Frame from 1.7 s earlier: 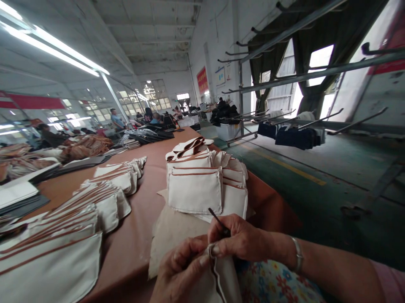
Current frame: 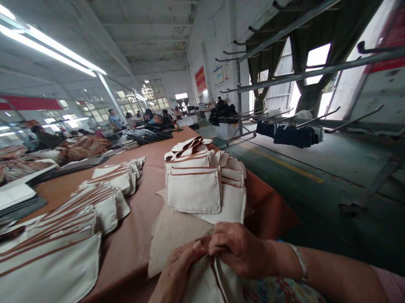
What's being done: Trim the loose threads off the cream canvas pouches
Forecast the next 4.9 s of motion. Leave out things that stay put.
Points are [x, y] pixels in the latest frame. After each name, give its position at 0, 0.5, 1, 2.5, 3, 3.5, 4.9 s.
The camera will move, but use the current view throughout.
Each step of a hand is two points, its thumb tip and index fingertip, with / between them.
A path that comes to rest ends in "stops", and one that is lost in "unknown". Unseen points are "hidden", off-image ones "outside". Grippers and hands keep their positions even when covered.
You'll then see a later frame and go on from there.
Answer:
black thread snips: hidden hidden [218, 233] [168, 167] [217, 164] [209, 188] [198, 192]
cream canvas pouch with brown zipper: [212, 283] [218, 284] [221, 283] [162, 217] [182, 148] stops
cream canvas pouch with brown zipper: [194, 192] [194, 192] [194, 192] [194, 192] [190, 195] [185, 201] [149, 257]
left hand: [204, 245]/[206, 263] [215, 258]/[208, 278] [214, 260]/[209, 277] unknown
right hand: [217, 254]/[216, 262] [220, 253]/[214, 240] [216, 262]/[218, 262] [161, 177]/[166, 180] [210, 171]/[213, 169] [205, 193]/[205, 190] [186, 206]/[183, 200]

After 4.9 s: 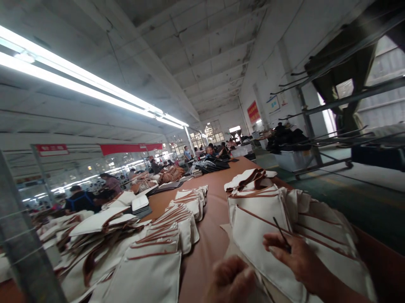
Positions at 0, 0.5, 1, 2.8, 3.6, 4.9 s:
black thread snips: [283, 236] [302, 260] outside hidden outside [364, 300]
cream canvas pouch with brown zipper: [250, 290] outside outside outside outside hidden

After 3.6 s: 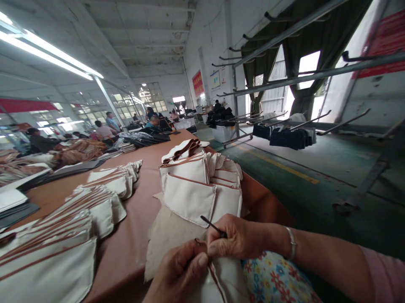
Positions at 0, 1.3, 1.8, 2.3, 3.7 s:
black thread snips: [215, 228] [227, 219] [202, 239] [219, 218] [214, 229]
cream canvas pouch with brown zipper: [220, 281] hidden hidden [201, 281] [209, 283]
right hand: [209, 257]/[216, 259] [219, 242]/[223, 244] [196, 259]/[196, 247] [217, 248]/[215, 245] [210, 254]/[207, 255]

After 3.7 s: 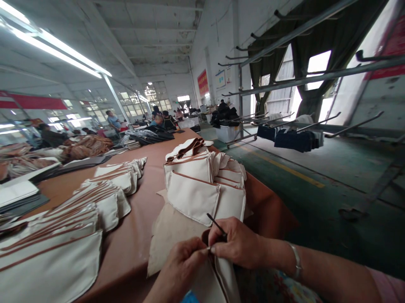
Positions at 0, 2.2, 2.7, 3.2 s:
black thread snips: [218, 227] hidden [208, 151] [208, 189]
cream canvas pouch with brown zipper: [215, 279] hidden [176, 138] [184, 144]

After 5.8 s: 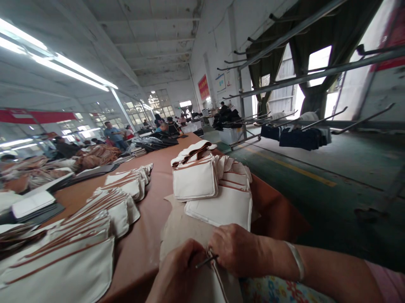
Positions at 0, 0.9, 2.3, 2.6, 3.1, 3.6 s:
black thread snips: [208, 261] [217, 225] [220, 237] [222, 242] [220, 228] [217, 228]
cream canvas pouch with brown zipper: [221, 284] [221, 274] [222, 276] [215, 288] [221, 283] [224, 282]
left hand: [204, 253]/[202, 265] [200, 267]/[206, 269] unknown
right hand: [215, 255]/[215, 256] [215, 256]/[211, 255] [215, 271]/[213, 268] [218, 267]/[217, 266] [212, 250]/[217, 253] [215, 261]/[215, 252]

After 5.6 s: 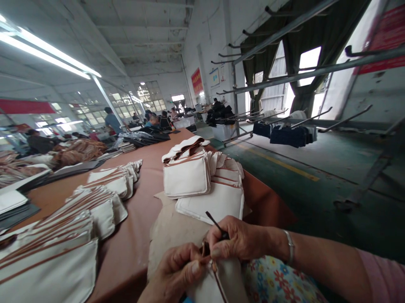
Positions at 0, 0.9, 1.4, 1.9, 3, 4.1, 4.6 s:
black thread snips: [218, 226] [227, 205] [211, 231] [211, 250] [215, 238] [217, 242] [219, 228]
cream canvas pouch with brown zipper: [218, 282] [234, 273] [214, 285] [218, 285] [218, 284] [224, 283] [226, 281]
left hand: [202, 267]/[200, 279] [175, 299]/[176, 298] [207, 285]/[202, 272] unknown
right hand: [213, 262]/[218, 263] [223, 232]/[226, 230] [205, 263]/[202, 246] [211, 259]/[212, 257] [214, 265]/[215, 257] [221, 255]/[221, 255] [222, 250]/[220, 253]

